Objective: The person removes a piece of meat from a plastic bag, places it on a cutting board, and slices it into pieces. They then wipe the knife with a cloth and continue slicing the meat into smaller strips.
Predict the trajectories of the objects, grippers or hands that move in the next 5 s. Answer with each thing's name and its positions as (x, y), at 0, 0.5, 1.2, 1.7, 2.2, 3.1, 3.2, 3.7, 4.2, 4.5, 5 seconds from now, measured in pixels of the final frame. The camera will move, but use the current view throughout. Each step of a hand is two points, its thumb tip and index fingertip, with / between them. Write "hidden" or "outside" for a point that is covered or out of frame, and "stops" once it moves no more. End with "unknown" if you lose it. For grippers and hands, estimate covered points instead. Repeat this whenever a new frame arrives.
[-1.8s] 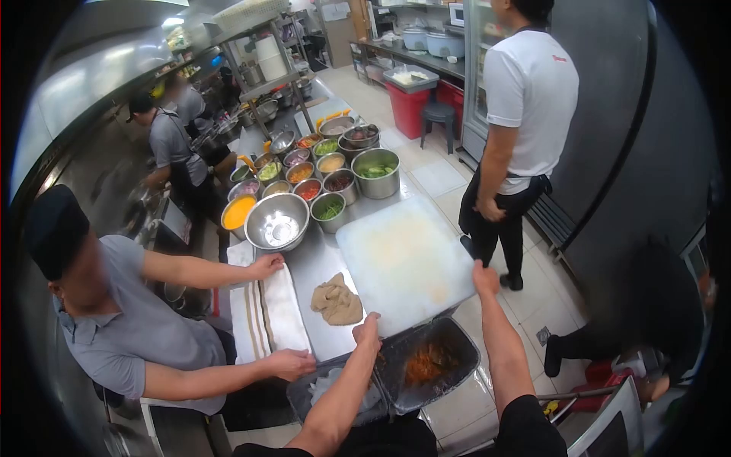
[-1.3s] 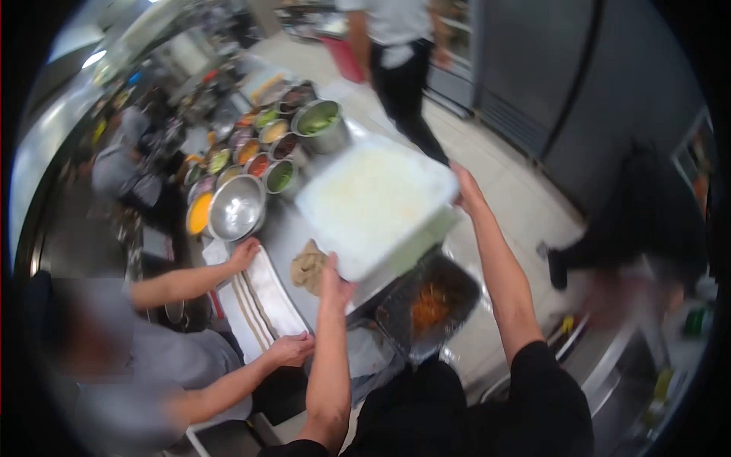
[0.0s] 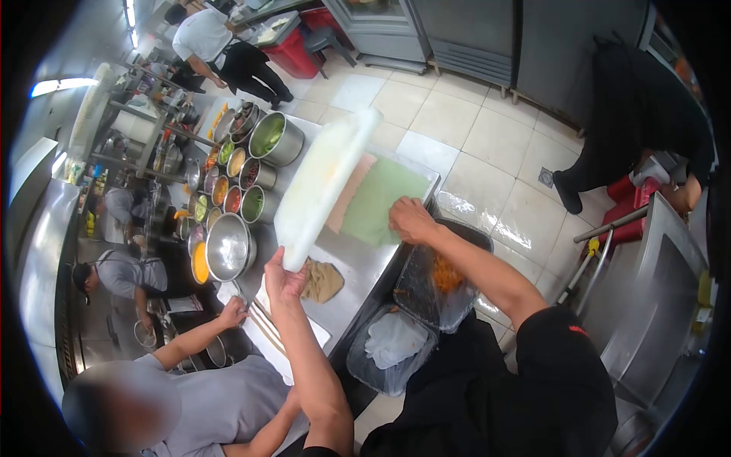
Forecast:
white rectangular cutting board: (324, 185) (341, 199) (360, 204) stops
light green cloth: (383, 200) (421, 245) (475, 333) (491, 348) outside outside outside outside outside outside outside
crumpled brown rag: (322, 281) (322, 281) (312, 277) (327, 305) stops
left hand: (278, 242)/(286, 236) (307, 253)/(317, 246) (319, 271)/(309, 271) (383, 321)/(363, 283) (494, 444)/(491, 438) outside outside outside outside outside outside
right hand: (395, 222)/(396, 220) (440, 274)/(433, 255) (483, 334)/(493, 332) (485, 348)/(490, 348) outside outside outside outside outside outside outside

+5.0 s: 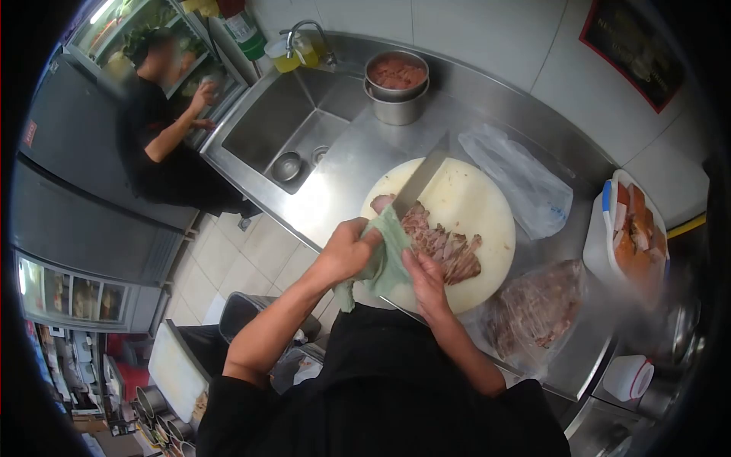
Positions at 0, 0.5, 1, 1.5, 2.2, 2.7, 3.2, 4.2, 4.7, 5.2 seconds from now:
light green cloth: (383, 254) (357, 255) (384, 292) (389, 262) (340, 243) (324, 269) (338, 264) (344, 251) (345, 244) (325, 280)
steel cleaver: (418, 183) (380, 165) (425, 198) (423, 175) (376, 177) (344, 183) (358, 178) (416, 195) (392, 182) (349, 196)
left hand: (380, 228)/(373, 229) (354, 212)/(368, 224) (377, 250)/(396, 239) (379, 257)/(380, 252) (342, 241)/(334, 261) (317, 228)/(335, 245) (319, 224)/(342, 222) (346, 271)/(332, 242) (355, 249)/(341, 248) (345, 267)/(342, 282)
right hand: (405, 248)/(396, 253) (380, 243)/(369, 245) (414, 232)/(393, 212) (415, 218)/(413, 203) (367, 212)/(362, 216) (338, 242)/(331, 246) (348, 231)/(329, 226) (356, 247)/(361, 224) (361, 248)/(365, 237) (355, 235)/(348, 226)

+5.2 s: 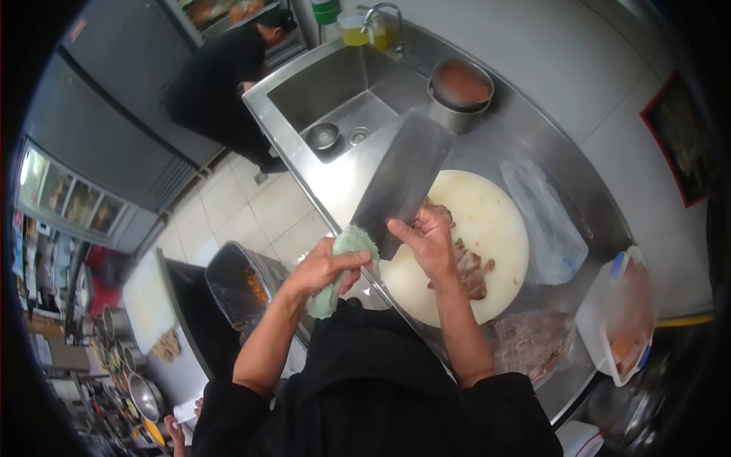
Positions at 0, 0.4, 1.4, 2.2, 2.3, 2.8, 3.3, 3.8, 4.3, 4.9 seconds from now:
light green cloth: (346, 257) (325, 244) (287, 216) (294, 219) (296, 218) (331, 258) (317, 275) (295, 287) (300, 285) (331, 271)
steel cleaver: (402, 183) (375, 187) (345, 203) (343, 190) (337, 178) (365, 195) (349, 209) (320, 227) (328, 226) (370, 225)
pile of sliced meat: (460, 259) (460, 259) (460, 259) (460, 259) (460, 259) (443, 249) (450, 254) (452, 257) (451, 265) (448, 265)
left hand: (372, 250)/(362, 264) (341, 247)/(343, 235) (294, 218)/(302, 207) (303, 213)/(302, 221) (306, 203)/(307, 213) (344, 231)/(340, 243) (331, 250)/(322, 258) (303, 269)/(299, 275) (306, 270)/(300, 275) (340, 260)/(330, 267)
right hand: (392, 222)/(386, 211) (363, 221)/(361, 214) (319, 220)/(324, 221) (330, 215)/(344, 212) (361, 226)/(371, 223) (474, 280)/(492, 265) (405, 223)/(419, 196) (410, 224)/(414, 210) (421, 242)/(429, 223) (478, 268)/(496, 257)

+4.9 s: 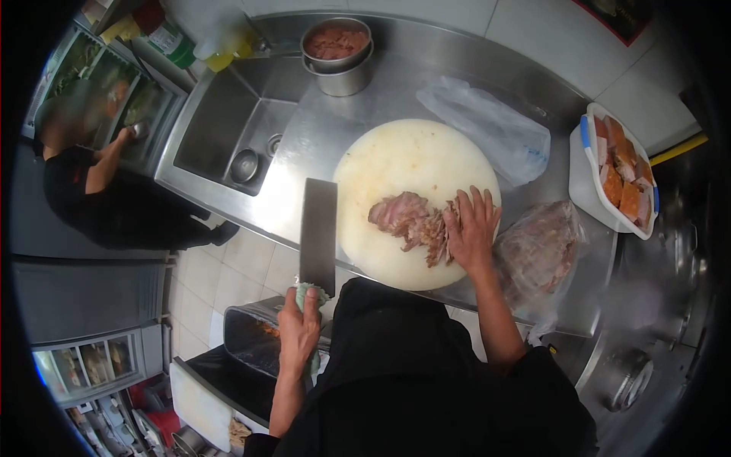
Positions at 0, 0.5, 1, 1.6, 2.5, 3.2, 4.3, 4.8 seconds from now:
light green cloth: (311, 299) (321, 293) (324, 289) (331, 284) (354, 211) (354, 227) (352, 202) (352, 229)
steel cleaver: (319, 235) (330, 227) (337, 234) (341, 228) (381, 167) (384, 178) (382, 160) (383, 178)
pile of sliced meat: (417, 224) (419, 220) (416, 222) (426, 224) (431, 221) (432, 226) (420, 221) (429, 223)
left hand: (311, 287)/(308, 295) (321, 277)/(316, 283) (330, 277)/(320, 278) (334, 282)/(320, 281) (359, 212)/(344, 214) (361, 226)/(347, 225) (361, 201)/(348, 199) (359, 229)/(345, 228)
right hand: (447, 212)/(459, 191) (407, 214)/(410, 198) (396, 215)/(391, 207) (373, 219)/(370, 209) (383, 217)/(380, 213) (384, 218)/(380, 212) (392, 215)/(389, 207) (392, 211)/(391, 199)

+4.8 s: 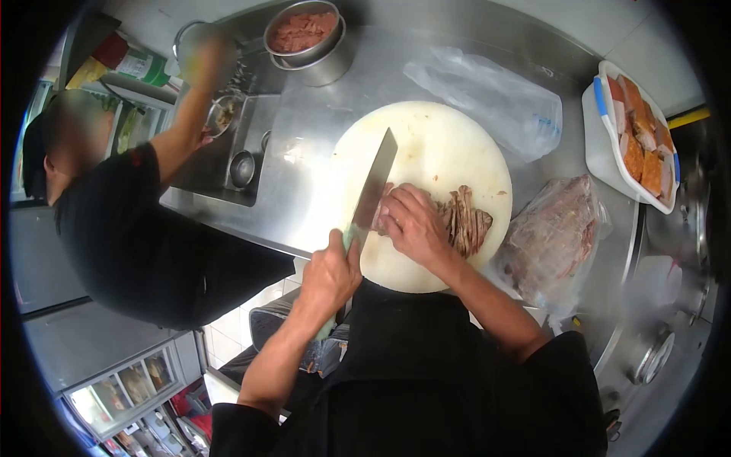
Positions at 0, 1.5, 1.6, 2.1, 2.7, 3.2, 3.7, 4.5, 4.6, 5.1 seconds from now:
light green cloth: (347, 242) (363, 248) (373, 222) (359, 261) (366, 219) (366, 231) (363, 237) (370, 267) (371, 270) (373, 261)
steel cleaver: (375, 181) (384, 185) (392, 159) (384, 201) (391, 161) (389, 169) (388, 180) (391, 205) (386, 207) (386, 196)
left hand: (355, 241)/(340, 241) (370, 249)/(354, 252) (380, 220)/(365, 221) (367, 261)/(350, 266) (377, 217)/(361, 220) (374, 227)/(362, 226) (367, 237)/(353, 243) (375, 266)/(358, 272) (376, 269)/(361, 274) (380, 255)/(368, 257)
right hand: (390, 214)/(387, 201) (393, 215)/(392, 208) (393, 217)/(391, 207) (401, 206)/(399, 201) (407, 203)/(408, 190) (397, 215)/(391, 208) (402, 207)/(399, 200) (411, 218)/(407, 206) (410, 216)/(405, 202) (406, 213)/(404, 203)

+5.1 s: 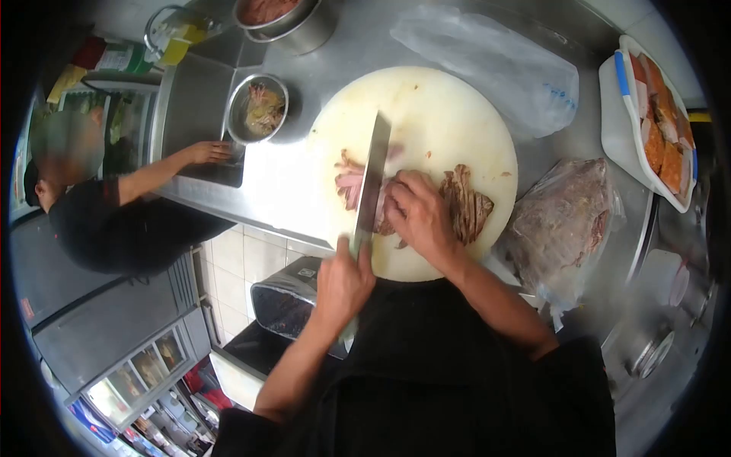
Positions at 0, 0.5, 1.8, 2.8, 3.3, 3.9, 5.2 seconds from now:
light green cloth: (358, 249) (342, 237) (308, 312) (318, 290) (356, 252) (371, 207) (361, 219)
steel cleaver: (371, 177) (356, 135) (285, 197) (313, 195) (377, 183) (388, 138) (381, 153)
pile of sliced meat: (413, 201) (420, 222) (391, 247) (403, 218) (412, 201) stops
left hand: (365, 243)/(353, 245) (342, 224)/(338, 226) (282, 271)/(303, 295) (314, 274)/(323, 278) (363, 257)/(348, 260) (379, 203)/(366, 205) (366, 220)/(350, 230)
right hand: (393, 197)/(390, 186) (413, 128)/(425, 102) (298, 190)/(303, 191) (406, 173)/(403, 165) (397, 198)/(393, 184) (398, 198)/(396, 180) (406, 194)/(401, 181)

